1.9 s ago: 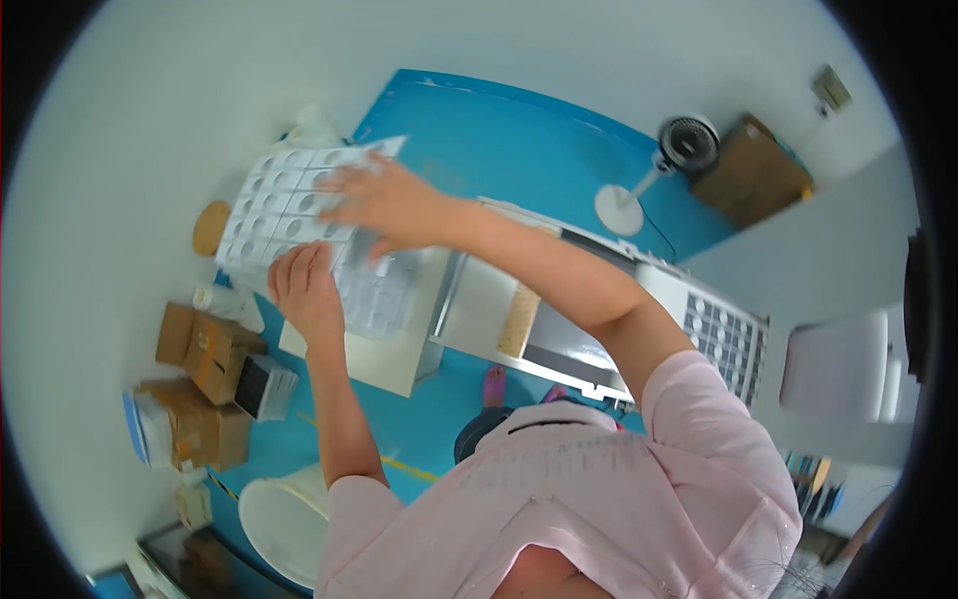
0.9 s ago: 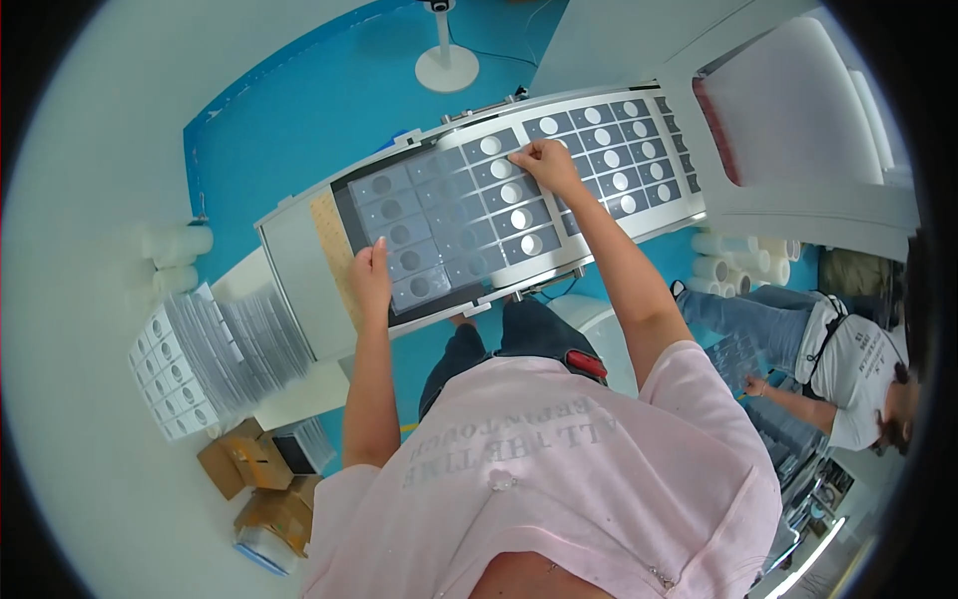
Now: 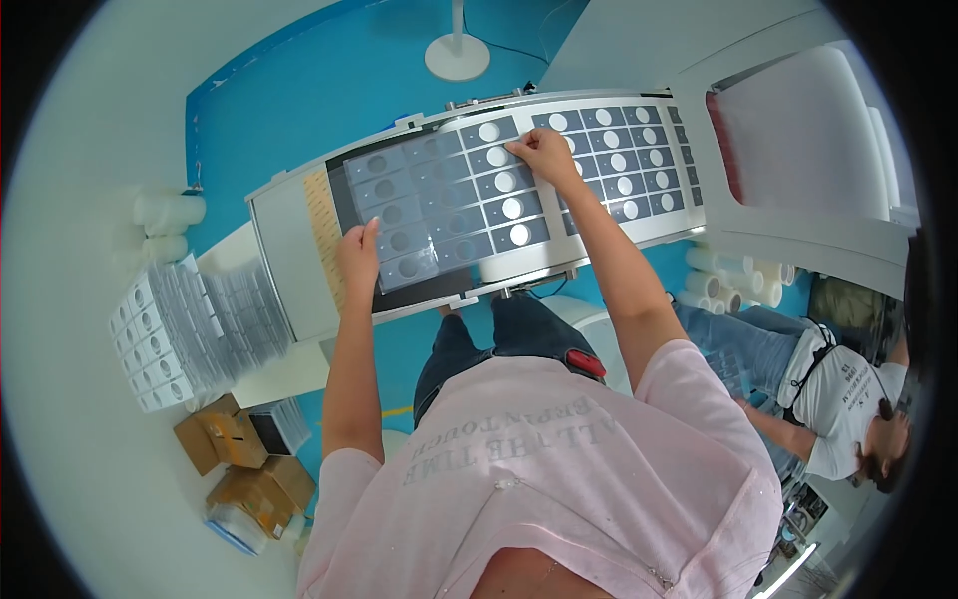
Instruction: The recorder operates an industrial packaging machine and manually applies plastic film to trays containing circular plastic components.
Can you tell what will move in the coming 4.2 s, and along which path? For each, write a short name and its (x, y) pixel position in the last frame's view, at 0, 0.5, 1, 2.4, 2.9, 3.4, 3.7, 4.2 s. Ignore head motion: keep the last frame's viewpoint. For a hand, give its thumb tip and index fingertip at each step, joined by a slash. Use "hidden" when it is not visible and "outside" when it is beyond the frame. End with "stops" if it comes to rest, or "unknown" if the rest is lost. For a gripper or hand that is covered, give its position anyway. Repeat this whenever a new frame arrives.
left hand: (375, 219)/(372, 237) (505, 187)/(483, 143) (512, 192)/(491, 139) (487, 174)/(484, 152) (484, 172)/(481, 153) (470, 167)/(469, 147) (479, 162)/(477, 145) (468, 157)/(466, 144)
right hand: (505, 146)/(520, 150) (516, 143)/(527, 143) (518, 192)/(519, 176) (499, 179)/(494, 163) (494, 179)/(492, 165) (722, 232)/(746, 219) unknown

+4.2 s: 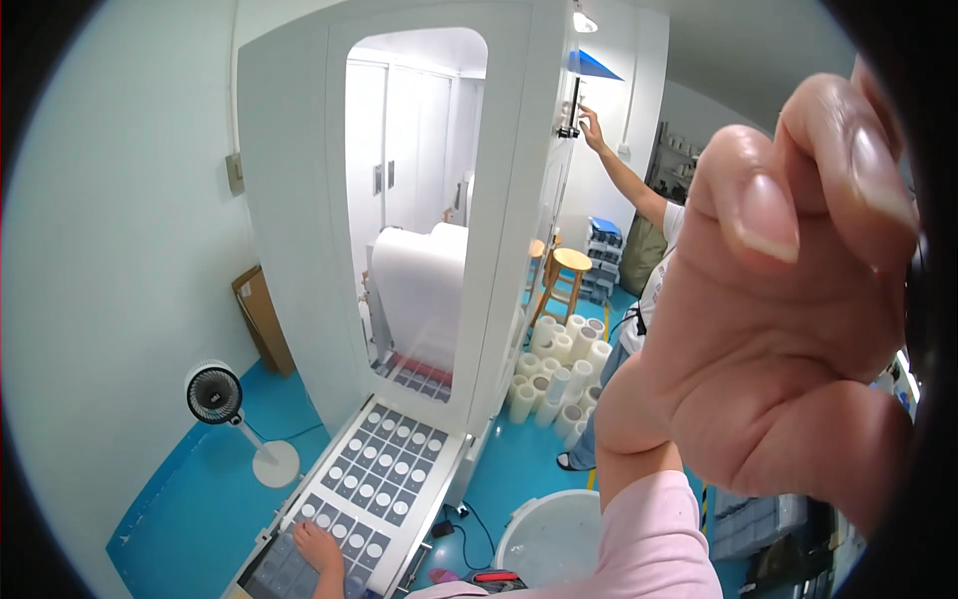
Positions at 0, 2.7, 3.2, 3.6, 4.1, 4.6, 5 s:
left hand: (317, 530)/(309, 524) (324, 523)/(317, 517) (319, 532)/(316, 524) (324, 541)/(319, 532) (310, 547)/(315, 536) (311, 552)/(310, 544) (318, 550)/(315, 545)
right hand: (706, 585)/(848, 398) (371, 501)/(349, 487) (345, 524)/(349, 523) (370, 524)/(361, 517) (372, 554)/(366, 550) (364, 572)/(371, 566) (324, 501)/(336, 477)

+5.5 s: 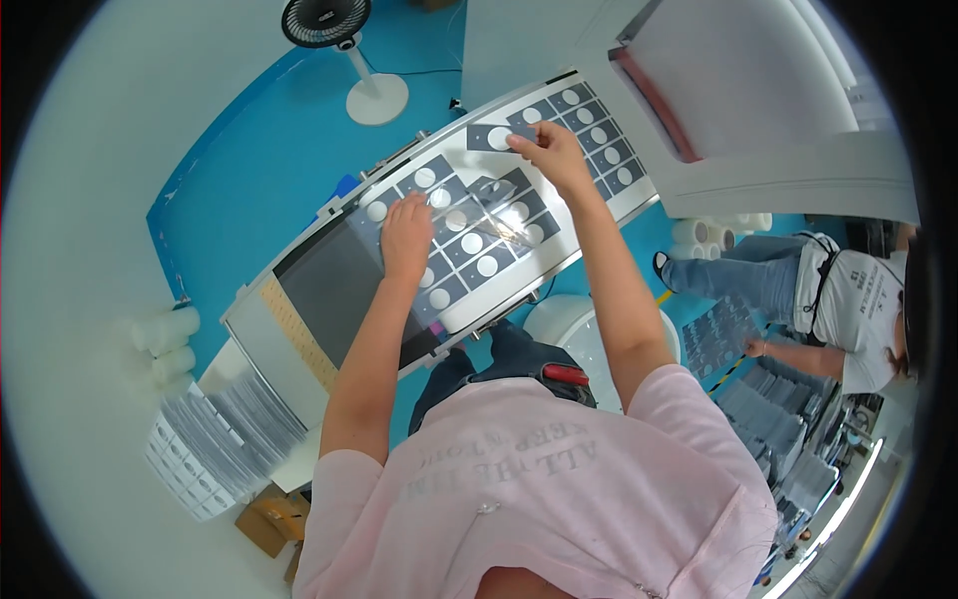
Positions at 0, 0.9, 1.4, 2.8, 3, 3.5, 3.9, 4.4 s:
sheet of grey panels with round holes: (454, 232) (444, 223) (490, 250) (461, 220) (456, 221) (471, 223) (479, 210) (484, 204)
small grey panel with round hole: (500, 138) (661, 242) (586, 297) hidden hidden hidden hidden hidden
small grey panel with round hole: (501, 189) (501, 189) (501, 189) (510, 183) (507, 179) (511, 167) (511, 148) (514, 146)
left hand: (425, 216)/(426, 209) (417, 208)/(417, 200) (467, 225)/(467, 192) (479, 185)/(477, 170) (466, 189)/(459, 171) (486, 188)/(480, 157) (494, 187)/(484, 156) (500, 179)/(499, 151)
right hand: (502, 146)/(523, 147) (669, 260)/(686, 260) (616, 320)/(629, 310) (521, 205)/(534, 186) (513, 204)/(525, 180) (530, 183)/(530, 157) (534, 152)/(516, 133) (535, 147)/(517, 129)

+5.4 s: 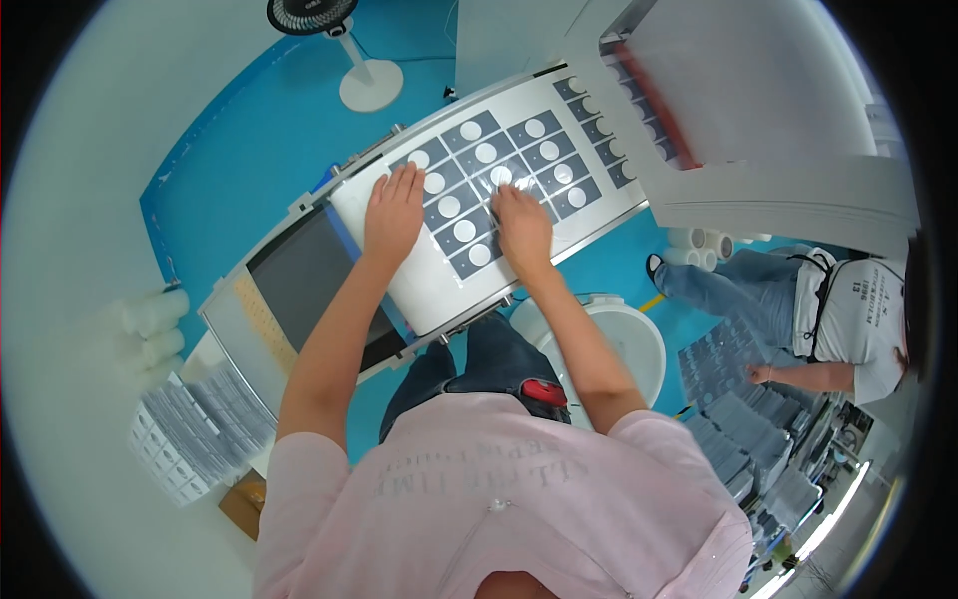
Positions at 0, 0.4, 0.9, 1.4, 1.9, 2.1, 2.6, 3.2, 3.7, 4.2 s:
sheet of grey panels with round holes: (494, 183) (499, 182) (504, 171) (517, 177) (524, 173) (523, 171) (519, 162) stops
clear plastic film: hidden (464, 242) (431, 234) (455, 263) (469, 265) (467, 284) (582, 409) hidden hidden hidden
left hand: (413, 203)/(420, 176) (408, 194)/(419, 168) (413, 141)/(422, 132) (465, 175)/(432, 139) (494, 187)/(438, 138) (492, 186)/(436, 140) (458, 184)/(427, 147) (369, 320)/(355, 302) (369, 321)/(365, 306) (343, 336)/(331, 323)
right hand: (509, 205)/(505, 191) (484, 260)/(476, 243) (451, 259)/(460, 229) (489, 282)/(473, 260) (479, 278)/(469, 254) (476, 323)/(468, 306) (641, 350)/(663, 343) (464, 315)/(458, 291) (448, 324)/(440, 300) (363, 327)/(358, 320)

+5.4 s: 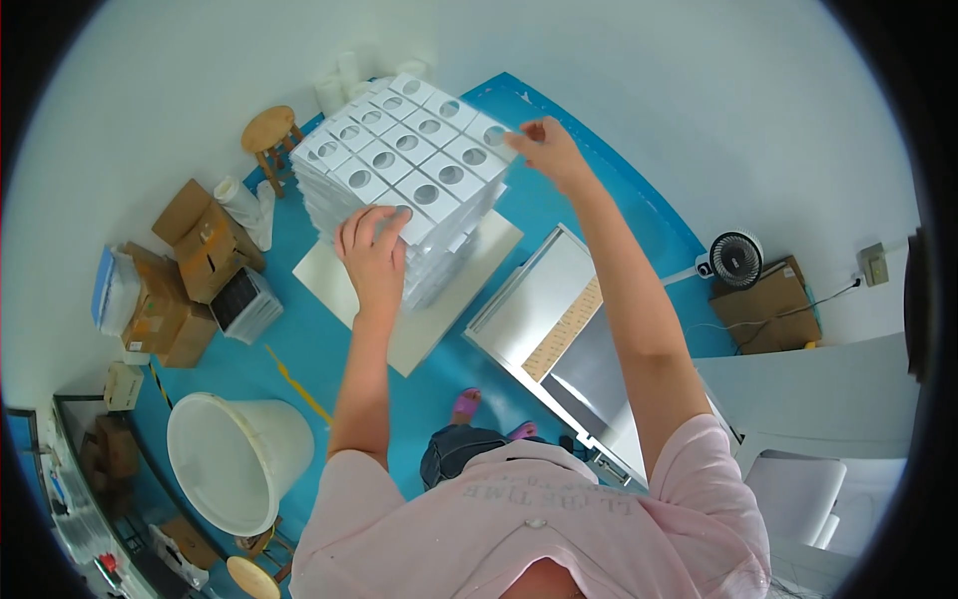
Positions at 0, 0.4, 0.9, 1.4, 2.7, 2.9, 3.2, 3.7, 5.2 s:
sheet of grey panels with round holes: (404, 153) (516, 227) (615, 402) (635, 398) (629, 395) (629, 395) (632, 395) (628, 398) (631, 388)
left hand: (410, 235)/(402, 209) (438, 249)/(345, 245) (576, 361)/(562, 364) (604, 365)/(587, 371) (597, 363)/(582, 368) (595, 365)/(580, 369) (598, 370)/(585, 366) (659, 408)/(678, 394) (660, 389)/(679, 378)
right hand: (502, 139)/(512, 136) (614, 266)/(607, 248) (664, 419)/(658, 426) (674, 410)/(673, 415) (672, 408)/(670, 415) (670, 408)/(669, 415) (671, 408)/(672, 415) (677, 409)/(676, 412) (659, 406)/(660, 404)

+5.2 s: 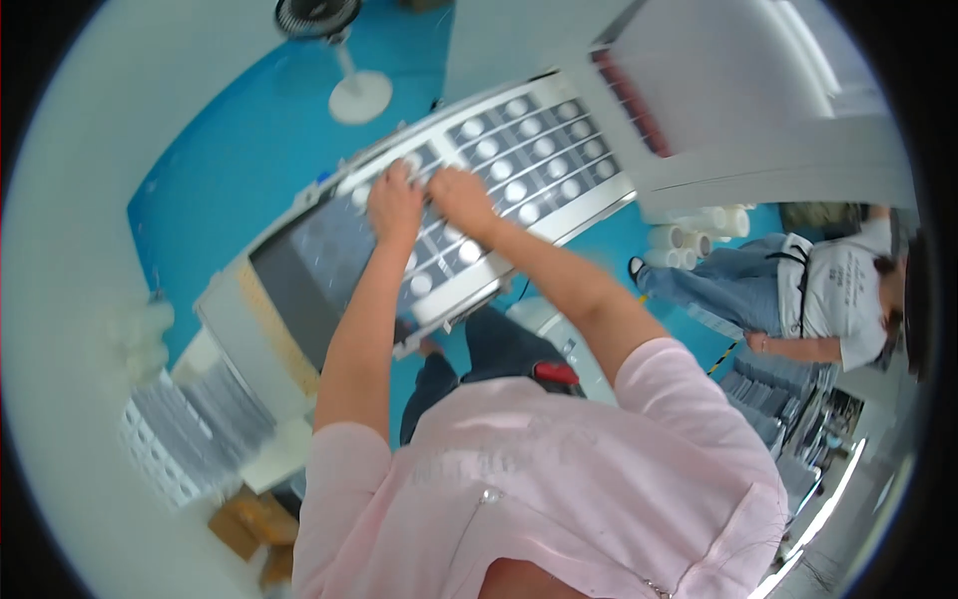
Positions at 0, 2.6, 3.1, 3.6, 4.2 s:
sheet of grey panels with round holes: (392, 240) (405, 234) (429, 233) (398, 236) (402, 232)
left hand: (417, 187)/(411, 156) (427, 185)/(429, 162) (448, 188)/(451, 177) (408, 206)/(409, 198) (414, 210)/(419, 196)

